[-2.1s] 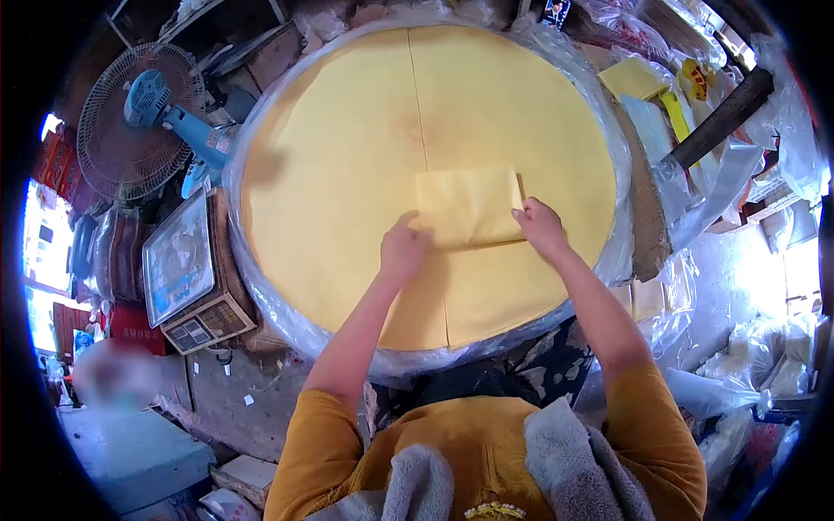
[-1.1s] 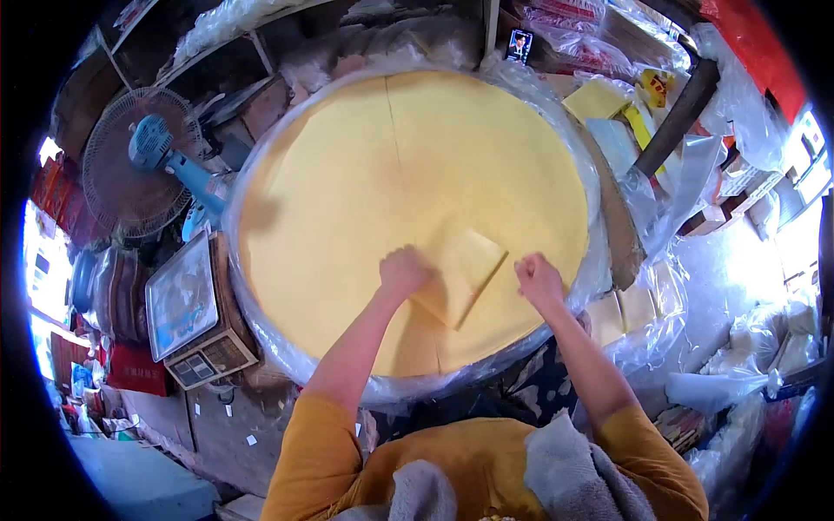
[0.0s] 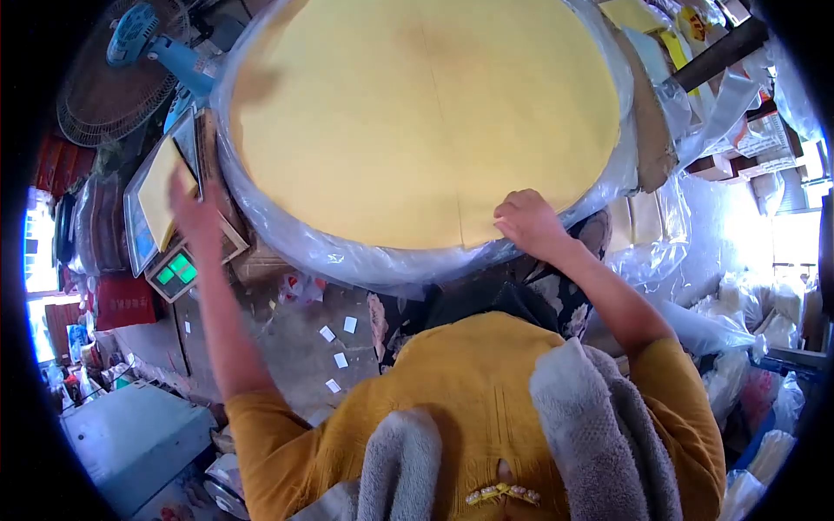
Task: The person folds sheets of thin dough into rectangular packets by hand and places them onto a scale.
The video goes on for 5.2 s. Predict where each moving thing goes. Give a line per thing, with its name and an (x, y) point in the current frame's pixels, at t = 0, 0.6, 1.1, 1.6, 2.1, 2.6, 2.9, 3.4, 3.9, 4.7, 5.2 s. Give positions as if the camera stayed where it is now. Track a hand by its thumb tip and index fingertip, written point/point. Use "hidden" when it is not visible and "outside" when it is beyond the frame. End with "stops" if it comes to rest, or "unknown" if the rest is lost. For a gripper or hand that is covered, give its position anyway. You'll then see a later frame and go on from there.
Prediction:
left hand: (207, 181)/(179, 165) (386, 215)/(380, 181) (392, 225)/(391, 193) (396, 229)/(399, 201) (411, 232)/(415, 206) (481, 203)/(487, 204) (487, 204)/(489, 207) (487, 207)/(489, 206) (485, 211)/(485, 209) (495, 221)/(490, 213) (515, 206)/(516, 171)
right hand: (501, 226)/(502, 215) (485, 241)/(485, 237) (481, 245)/(482, 241) (483, 240)/(483, 238) (488, 235)/(494, 235) (503, 207)/(507, 201) (500, 212)/(503, 207) (505, 202)/(503, 203) (510, 204)/(507, 201) (526, 110)/(526, 113) (529, 162)/(522, 149)

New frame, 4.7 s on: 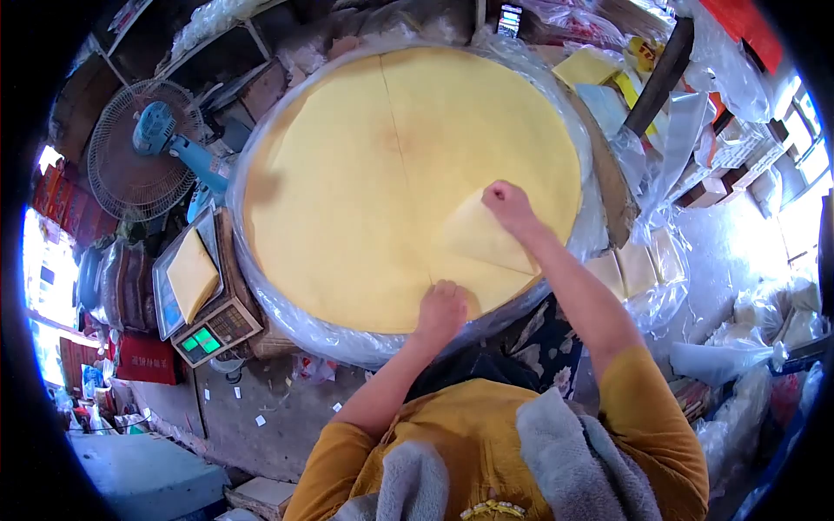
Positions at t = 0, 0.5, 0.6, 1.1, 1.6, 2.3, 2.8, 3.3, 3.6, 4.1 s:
thin yellow dough sheet: (489, 176) (488, 169) (487, 167) (480, 168) (505, 139) (472, 119) (526, 103) (529, 78) (506, 61) (488, 213)
left hand: (465, 303)/(459, 297) (481, 289)/(477, 257) (480, 288)/(480, 257) (468, 246)/(446, 218) (485, 238)/(465, 212) (528, 225)/(521, 203) (462, 181)/(438, 159) (525, 175)/(515, 153) stops
right hand: (479, 201)/(481, 203) (487, 248)/(481, 237) (490, 209)/(489, 209) (495, 170)/(502, 173) (553, 132)/(548, 137) (463, 61)/(458, 51) (587, 29)/(591, 33) outside outside (541, 159)/(537, 118)

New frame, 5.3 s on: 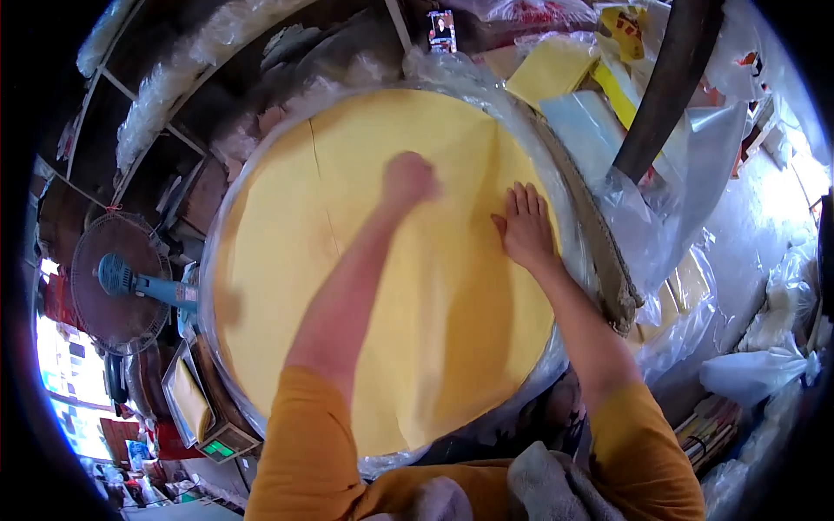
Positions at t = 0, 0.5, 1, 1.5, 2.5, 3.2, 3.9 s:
thin yellow dough sheet: (424, 274) (340, 248) (180, 189) (157, 427) (290, 303) (359, 278) (336, 307)
left hand: (428, 185)/(420, 182) (271, 175)/(263, 177) (98, 110)/(104, 101) unknown
right hand: (498, 217)/(512, 190) (498, 216)/(513, 190) (497, 218)/(513, 190) (248, 448)/(187, 318) (460, 322)/(423, 299) (457, 332)/(444, 298) (484, 339)/(469, 327)

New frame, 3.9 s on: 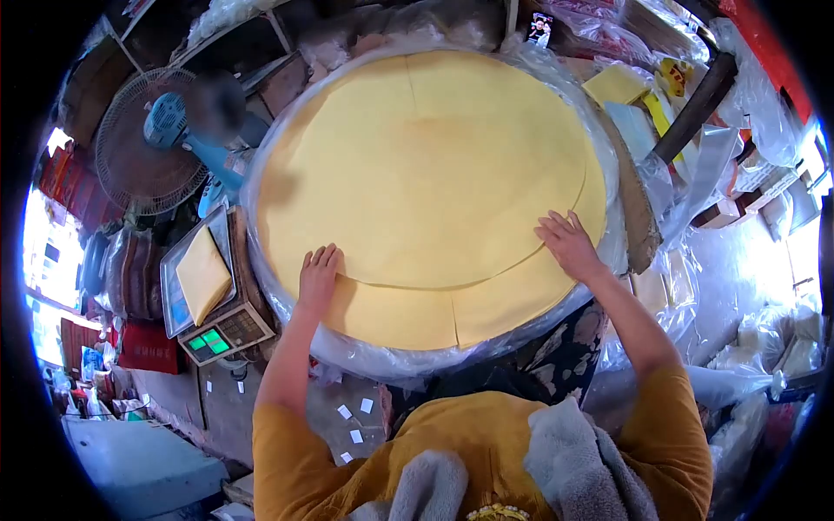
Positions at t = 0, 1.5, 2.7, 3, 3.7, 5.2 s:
thin yellow dough sheet: (437, 189) (446, 174) (433, 181) (428, 189) (424, 194) (466, 196)
left hand: (330, 270)/(337, 251) (333, 238)/(315, 219) (301, 151)/(302, 148) (287, 161)/(289, 154) (282, 195)/(283, 190) (407, 211)/(424, 186)
right hand: (553, 242)/(543, 231) (564, 232)/(560, 212) (580, 155)/(575, 144) (591, 165)/(567, 150) (591, 170)/(571, 151) (554, 238)/(570, 239)

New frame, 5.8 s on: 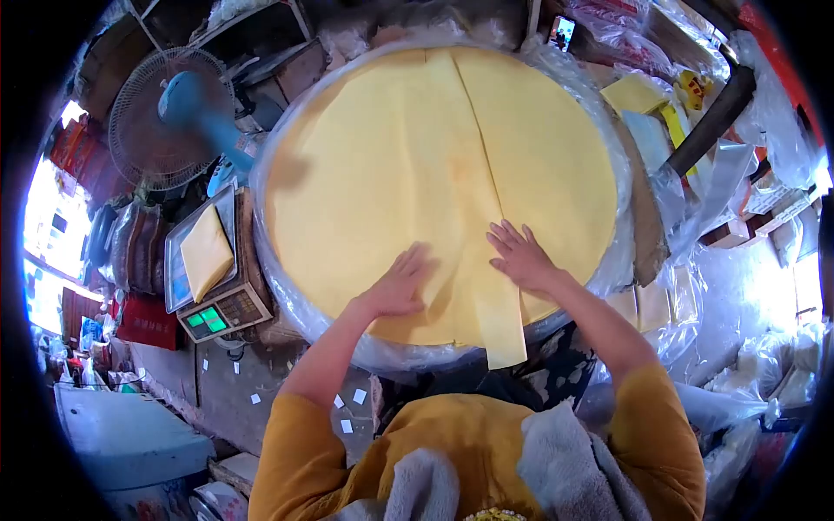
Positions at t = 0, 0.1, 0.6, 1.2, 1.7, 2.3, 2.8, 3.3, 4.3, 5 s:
thin yellow dough sheet: (450, 202) (451, 201) (467, 198) (465, 202) (465, 207) (461, 203) (461, 194) (466, 185) (461, 195) (459, 188)
left hand: (416, 299)/(437, 258) (416, 301)/(441, 263) (421, 264)/(415, 254) (427, 271)/(417, 255) (426, 285)/(416, 265) (426, 284)/(415, 263) unknown
right hand: (499, 261)/(493, 234) (511, 259)/(495, 237) (509, 259)/(513, 252) (514, 245)/(521, 242) (502, 240)/(515, 242) (492, 215)/(499, 197) (482, 224)/(491, 197) (475, 262)/(482, 232) (478, 267)/(482, 239) (508, 160)/(512, 156)

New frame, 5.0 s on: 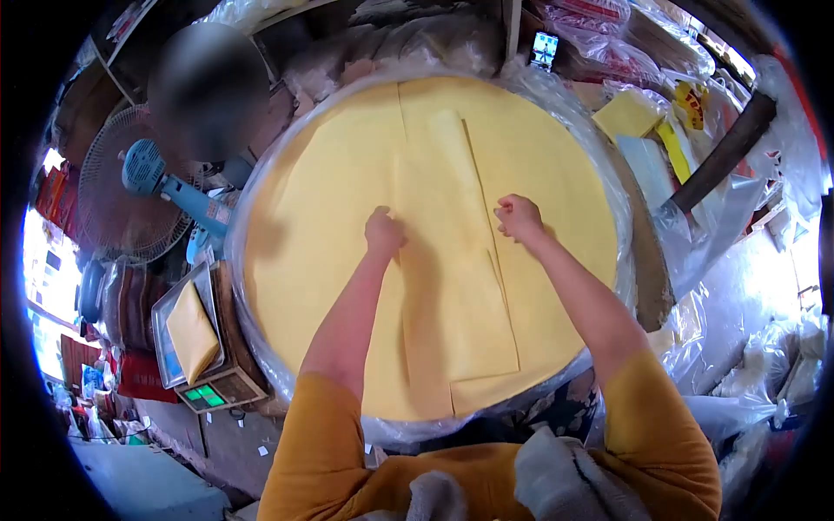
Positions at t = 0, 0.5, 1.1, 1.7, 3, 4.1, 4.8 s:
thin yellow dough sheet: (446, 247) (444, 235) (450, 295) (450, 296) (453, 290) (453, 290) (402, 342)
left hand: (396, 222)/(390, 212) (402, 214)/(397, 214) (401, 300)/(397, 277) (437, 333)/(417, 305) (408, 316)/(401, 306) (455, 298)/(434, 268) (403, 364)/(396, 334)
right hand: (497, 212)/(501, 205) (476, 210)/(479, 204) (511, 265)/(515, 260) (478, 316)/(476, 287) (508, 287)/(515, 295) (467, 281)/(466, 252) (413, 349)/(401, 337)

